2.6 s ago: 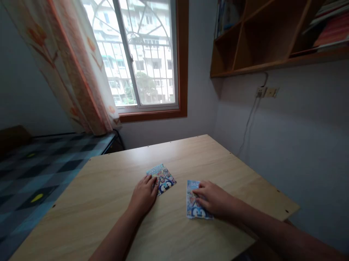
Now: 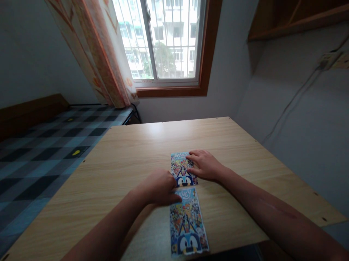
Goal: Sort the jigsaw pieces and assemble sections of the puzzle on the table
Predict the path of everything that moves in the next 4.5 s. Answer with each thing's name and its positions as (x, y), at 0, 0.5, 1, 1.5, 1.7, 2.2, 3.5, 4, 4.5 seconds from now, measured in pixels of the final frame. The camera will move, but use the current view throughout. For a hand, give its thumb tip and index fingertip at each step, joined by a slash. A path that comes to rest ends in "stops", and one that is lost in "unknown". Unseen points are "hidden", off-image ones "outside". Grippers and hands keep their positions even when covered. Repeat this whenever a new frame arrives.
left hand: (178, 199)/(169, 195) (181, 191)/(168, 191) (169, 155)/(166, 152) (174, 156)/(172, 156) (174, 157)/(172, 156) (172, 156)/(173, 156) (169, 153)/(171, 153) (169, 153)/(170, 153) (166, 153)/(169, 150)
right hand: (188, 171)/(185, 158) (188, 171)/(185, 159) (190, 155)/(188, 151) (187, 154)/(188, 152) (188, 154)/(189, 152) (188, 155)/(188, 155) (186, 154)/(184, 154) (187, 155)/(185, 155) (188, 152)/(186, 151)

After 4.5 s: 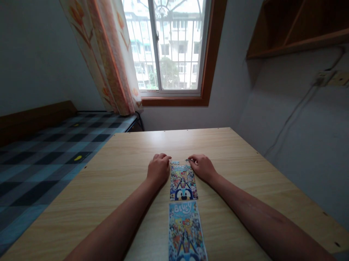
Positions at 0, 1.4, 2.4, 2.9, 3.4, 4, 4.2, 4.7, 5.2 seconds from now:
left hand: (168, 162)/(171, 159) (167, 161)/(170, 160) (180, 166)/(180, 159) (180, 166)/(181, 159) (173, 158)/(175, 153) (175, 166)/(176, 166) (177, 169)/(177, 170) stops
right hand: (190, 161)/(187, 161) (190, 157)/(187, 156) (189, 160)/(184, 160) (186, 160)/(186, 159) (183, 158)/(183, 158) (189, 166)/(189, 164) (187, 168)/(186, 165) (189, 167)/(187, 167) (189, 166)/(188, 165)

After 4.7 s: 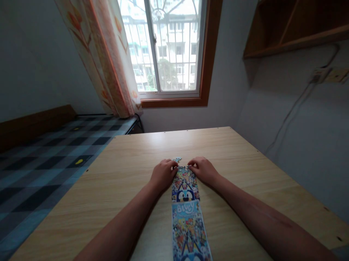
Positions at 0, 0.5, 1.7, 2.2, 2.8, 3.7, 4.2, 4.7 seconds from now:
left hand: (176, 168)/(177, 168) (176, 168)/(176, 169) (172, 164)/(175, 163) (178, 164)/(180, 165) (170, 161)/(172, 160) (176, 164)/(177, 164) stops
right hand: (190, 167)/(188, 167) (191, 166)/(189, 165) (187, 165)/(185, 166) (185, 166)/(184, 167) (188, 162)/(187, 163) (184, 165)/(181, 162) (182, 169)/(179, 166) (184, 166)/(181, 160)

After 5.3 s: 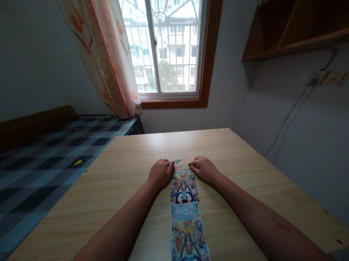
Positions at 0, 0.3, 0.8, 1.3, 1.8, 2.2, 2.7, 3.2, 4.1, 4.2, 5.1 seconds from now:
left hand: (174, 162)/(173, 171) (179, 167)/(182, 168) (181, 169)/(183, 163) (163, 157)/(166, 156) (163, 159)/(166, 156) (178, 169)/(178, 169) (178, 174)/(178, 176) (176, 172)/(177, 173) (171, 163)/(172, 162) (177, 168)/(178, 169) (184, 171)/(185, 171)
right hand: (190, 166)/(188, 166) (192, 165)/(192, 165) (196, 162)/(194, 161) (194, 167)/(193, 167) (183, 161)/(180, 158) (192, 169)/(191, 168) (190, 174)/(191, 172) (190, 175)/(190, 174) (191, 174)/(190, 172) (191, 174)/(190, 171) (189, 171)/(188, 172)

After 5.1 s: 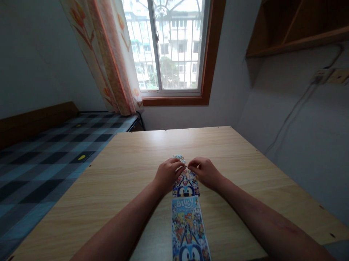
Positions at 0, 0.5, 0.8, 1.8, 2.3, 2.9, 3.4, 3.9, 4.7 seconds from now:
left hand: (184, 167)/(185, 167) (182, 165)/(183, 169) (179, 163)/(179, 166) (187, 169)/(187, 164) (170, 157)/(172, 158) (169, 160)/(173, 158) (179, 174)/(178, 176) (178, 174)/(178, 173) (178, 171)/(178, 172)
right hand: (190, 167)/(188, 168) (189, 167)/(186, 164) (191, 166)/(187, 161) (187, 166)/(185, 159) (193, 162)/(189, 161) (194, 169)/(190, 169) (194, 175)/(192, 172) (191, 173)/(188, 172) (191, 173)/(190, 170)

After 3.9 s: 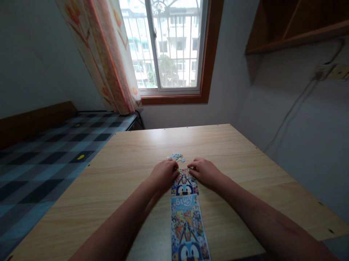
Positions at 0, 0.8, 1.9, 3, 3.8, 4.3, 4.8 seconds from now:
left hand: (177, 172)/(177, 171) (177, 169)/(177, 171) (168, 155)/(171, 153) (170, 155)/(172, 154) (184, 165)/(186, 163) (169, 155)/(169, 157) (177, 161)/(178, 157)
right hand: (190, 171)/(187, 170) (190, 171)/(189, 169) (188, 166)/(190, 168) (188, 163)/(188, 163) (185, 164)/(185, 164) (190, 160)/(188, 160) (189, 161)/(186, 156)

